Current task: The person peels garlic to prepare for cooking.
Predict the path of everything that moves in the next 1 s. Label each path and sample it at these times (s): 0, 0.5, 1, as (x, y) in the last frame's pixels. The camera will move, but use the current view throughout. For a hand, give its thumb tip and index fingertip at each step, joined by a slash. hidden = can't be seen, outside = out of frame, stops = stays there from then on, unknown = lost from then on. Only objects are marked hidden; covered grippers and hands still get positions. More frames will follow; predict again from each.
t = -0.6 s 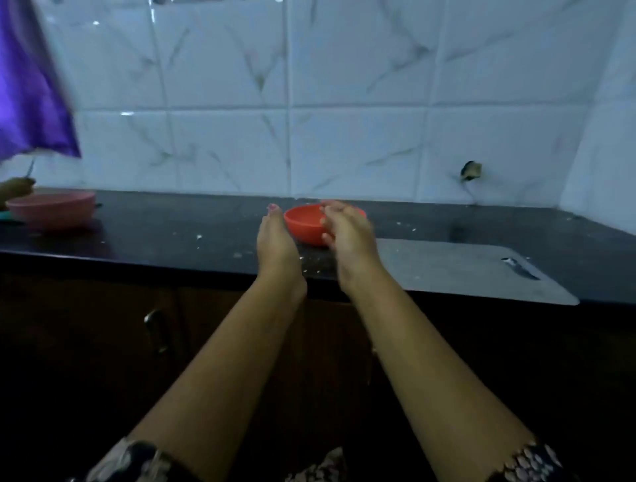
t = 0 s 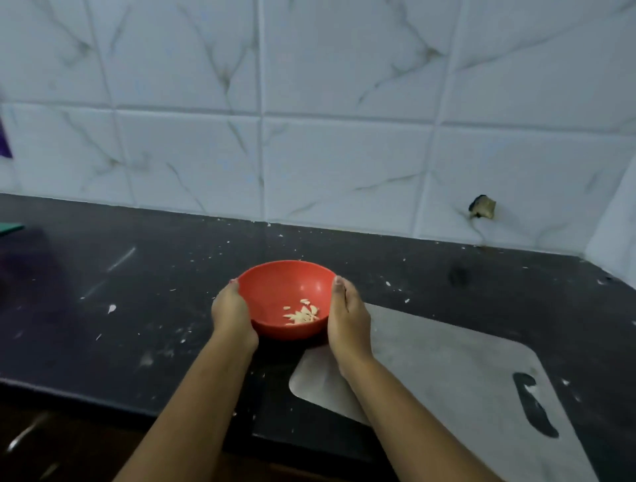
red bowl with garlic cloves: (287, 299) (380, 292) (424, 337)
left hand: (235, 282)/(243, 281) (321, 267)/(331, 257) (373, 318)/(372, 327)
right hand: (341, 276)/(336, 273) (447, 282)/(440, 285) (512, 332)/(489, 332)

